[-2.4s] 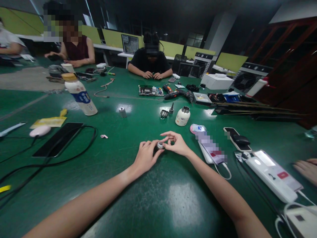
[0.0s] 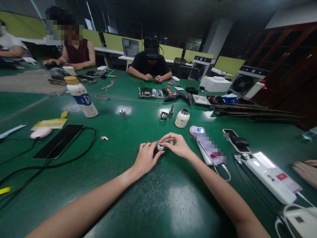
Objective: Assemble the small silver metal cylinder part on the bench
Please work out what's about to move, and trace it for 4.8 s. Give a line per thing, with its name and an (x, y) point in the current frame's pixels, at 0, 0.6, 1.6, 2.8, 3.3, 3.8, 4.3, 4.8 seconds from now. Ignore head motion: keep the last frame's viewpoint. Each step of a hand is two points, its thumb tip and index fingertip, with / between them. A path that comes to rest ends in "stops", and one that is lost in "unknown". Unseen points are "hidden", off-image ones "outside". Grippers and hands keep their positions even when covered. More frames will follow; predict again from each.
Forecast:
right hand: (161, 144)/(160, 141) (162, 143)/(161, 137) (166, 141)/(168, 139) (166, 139)/(157, 139) unknown

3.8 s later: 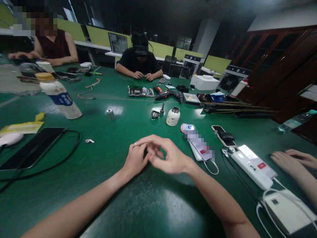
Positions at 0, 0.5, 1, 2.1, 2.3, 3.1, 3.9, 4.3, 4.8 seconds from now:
right hand: (147, 158)/(135, 148) (152, 145)/(150, 143) (150, 145)/(151, 145) (149, 146)/(148, 145) (149, 145)/(150, 146) (151, 146)/(148, 143) (149, 144)/(148, 145) (150, 146)/(150, 139) (150, 146)/(147, 140)

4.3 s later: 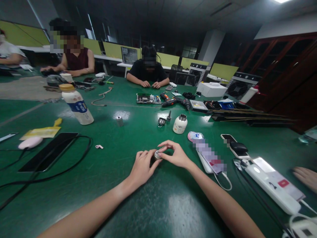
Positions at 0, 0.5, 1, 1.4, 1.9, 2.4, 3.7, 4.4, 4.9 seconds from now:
right hand: (158, 155)/(158, 147) (157, 154)/(154, 149) (157, 155)/(157, 147) (165, 147)/(166, 140) (165, 150)/(166, 142) (157, 154)/(155, 148) (167, 159)/(156, 141) (159, 155)/(155, 143) (159, 154)/(156, 146)

